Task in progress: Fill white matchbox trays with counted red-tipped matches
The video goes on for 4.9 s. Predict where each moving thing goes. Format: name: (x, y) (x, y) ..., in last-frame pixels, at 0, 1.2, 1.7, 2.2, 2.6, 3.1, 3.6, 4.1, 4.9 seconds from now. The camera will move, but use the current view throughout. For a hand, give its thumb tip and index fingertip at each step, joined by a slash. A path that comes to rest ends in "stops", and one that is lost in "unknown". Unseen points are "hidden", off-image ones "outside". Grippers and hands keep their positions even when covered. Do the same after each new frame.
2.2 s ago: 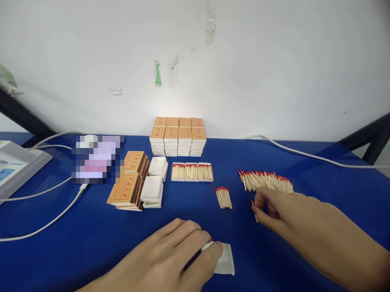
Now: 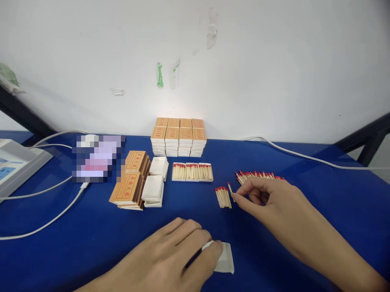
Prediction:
red-tipped match: hidden (238, 181) (239, 182) (229, 195) (227, 193) hidden hidden hidden hidden
right hand: (233, 195)/(242, 207) (234, 189)/(246, 205) (247, 187)/(245, 191) (229, 193)/(236, 204) (227, 191)/(233, 203) (225, 190)/(238, 206) (245, 181)/(247, 187) (239, 186)/(242, 195) (224, 204)/(231, 216)

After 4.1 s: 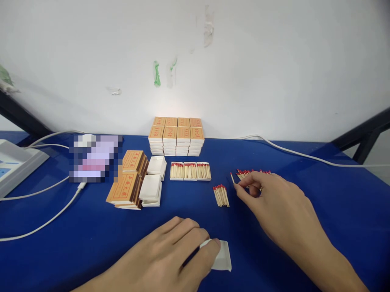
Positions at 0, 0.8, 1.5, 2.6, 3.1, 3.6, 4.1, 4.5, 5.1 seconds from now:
red-tipped match: hidden hidden hidden (237, 182) (223, 193) hidden hidden hidden hidden
red-tipped match: hidden hidden hidden hidden hidden (237, 186) (233, 192) stops
left hand: (197, 253)/(215, 248) (200, 255)/(216, 249) (199, 254)/(215, 249) (198, 253)/(215, 248) (199, 251)/(217, 248) (200, 252)/(218, 248) (202, 253)/(217, 248) (206, 254)/(218, 245) (204, 251)/(217, 245)
right hand: (237, 185)/(240, 193) (222, 203)/(228, 215) (219, 190)/(222, 194) (243, 183)/(243, 190) (224, 192)/(235, 205) (235, 188)/(244, 201) (234, 194)/(239, 204) (231, 195)/(236, 207) (232, 192)/(238, 204)

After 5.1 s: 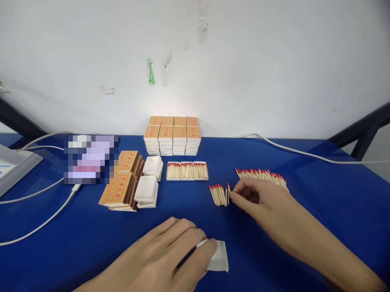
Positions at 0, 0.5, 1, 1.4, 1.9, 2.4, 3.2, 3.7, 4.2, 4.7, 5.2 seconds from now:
red-tipped match: (229, 193) (232, 184) (225, 185) (224, 178) (227, 180) (225, 197) (225, 198) hidden hidden hidden hidden
red-tipped match: hidden hidden hidden hidden hidden hidden hidden hidden (239, 176) (236, 178) (229, 199)
left hand: (199, 253)/(213, 246) (201, 253)/(215, 244) (201, 253)/(215, 245) (199, 254)/(214, 247) (200, 255)/(214, 246) (200, 253)/(214, 244) (217, 272)/(220, 247) (200, 253)/(215, 246) stops
right hand: (229, 192)/(235, 204) (231, 183)/(236, 196) (226, 183)/(230, 196) (225, 177)/(228, 188) (226, 180)/(230, 192) (224, 193)/(234, 206) (227, 198)/(234, 209) (222, 194)/(233, 208) (246, 180)/(244, 183) (243, 183)/(244, 189) (225, 195)/(235, 208)

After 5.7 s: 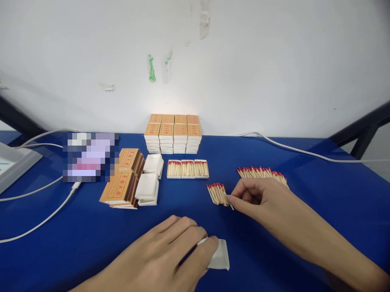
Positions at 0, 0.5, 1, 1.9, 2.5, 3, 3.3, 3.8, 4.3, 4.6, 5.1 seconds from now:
white matchbox tray: (216, 254) (216, 254) (216, 254) (216, 254) (216, 254) (216, 254) (216, 254) (216, 254) (216, 254) (216, 254) (210, 239)
red-tipped match: hidden hidden hidden hidden (240, 175) (226, 188) (225, 193) hidden hidden hidden hidden
left hand: (198, 248)/(215, 242) (197, 251)/(214, 244) (197, 251)/(215, 243) (201, 252)/(216, 242) (201, 252)/(215, 243) (201, 252)/(217, 244) (202, 250)/(215, 241) (202, 255)/(216, 243) (203, 255)/(218, 239) (197, 253)/(218, 241) (196, 244)/(212, 225)
right hand: (224, 196)/(235, 209) (224, 189)/(233, 200) (221, 202)/(219, 180) (240, 175)/(242, 175) (246, 176)/(244, 183) (228, 188)/(233, 199) (225, 192)/(233, 204) (234, 176)/(238, 194) (212, 189)/(231, 197) (220, 188)/(226, 195) (224, 191)/(225, 203)

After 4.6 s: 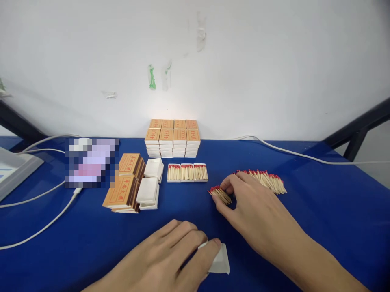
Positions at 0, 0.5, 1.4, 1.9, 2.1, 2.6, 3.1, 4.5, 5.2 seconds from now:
white matchbox tray: (216, 258) (210, 241) (205, 236) stops
small bunch of red-tipped matches: (220, 195) (222, 195) (235, 188) (208, 227) (201, 233) (205, 234) stops
red-tipped match: hidden hidden (231, 193) (231, 193) (231, 193) (231, 193) hidden (225, 199) (218, 206)
red-tipped match: hidden hidden (224, 197) (224, 197) (224, 197) (224, 197) (224, 197) (224, 197) (219, 208)
left hand: (198, 255)/(218, 243) (197, 246)/(212, 228) (191, 242)/(207, 218) (192, 245)/(203, 208) (192, 245)/(201, 203) (191, 241)/(200, 206) (188, 238)/(200, 209) (190, 237)/(203, 206) (197, 241)/(204, 242)
right hand: (219, 191)/(225, 198) (223, 194)/(224, 206) (230, 187)/(240, 193) (219, 243)/(215, 241) (208, 241)/(210, 244) (204, 237)/(203, 240) (207, 203)/(209, 209) (226, 198)/(232, 205) (219, 204)/(228, 215)

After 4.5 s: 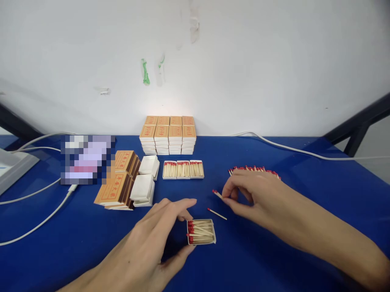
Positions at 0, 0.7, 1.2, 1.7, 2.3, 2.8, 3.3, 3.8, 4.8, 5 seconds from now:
white matchbox tray: (201, 232) (201, 232) (204, 233) (203, 232) (203, 232) (203, 233) (203, 234) (203, 234) (202, 220) (203, 216)
small bunch of red-tipped matches: (201, 232) (201, 232) (204, 233) (203, 232) (203, 232) (203, 233) (202, 234) (202, 234) (202, 220) (203, 217)
red-tipped match: (220, 196) (213, 203) (211, 203) hidden hidden hidden hidden hidden hidden hidden
red-tipped match: (217, 214) (213, 205) (211, 204) hidden hidden hidden hidden hidden hidden hidden
left hand: (184, 234)/(196, 203) (190, 238)/(197, 239) (190, 242)/(206, 234) (193, 242)/(197, 230) (192, 242)/(197, 223) (192, 240)/(198, 217) (191, 240)/(199, 215) (189, 237)/(200, 209) (177, 221)/(188, 201) (178, 223)/(193, 208)
right hand: (221, 195)/(227, 202) (214, 201)/(224, 212) (215, 205)/(220, 212) (217, 240)/(215, 250) (205, 222)/(208, 227) (203, 228)/(208, 232) (199, 235)/(211, 235) (199, 218)/(204, 223) (205, 240)/(202, 212) (205, 238)/(204, 212)

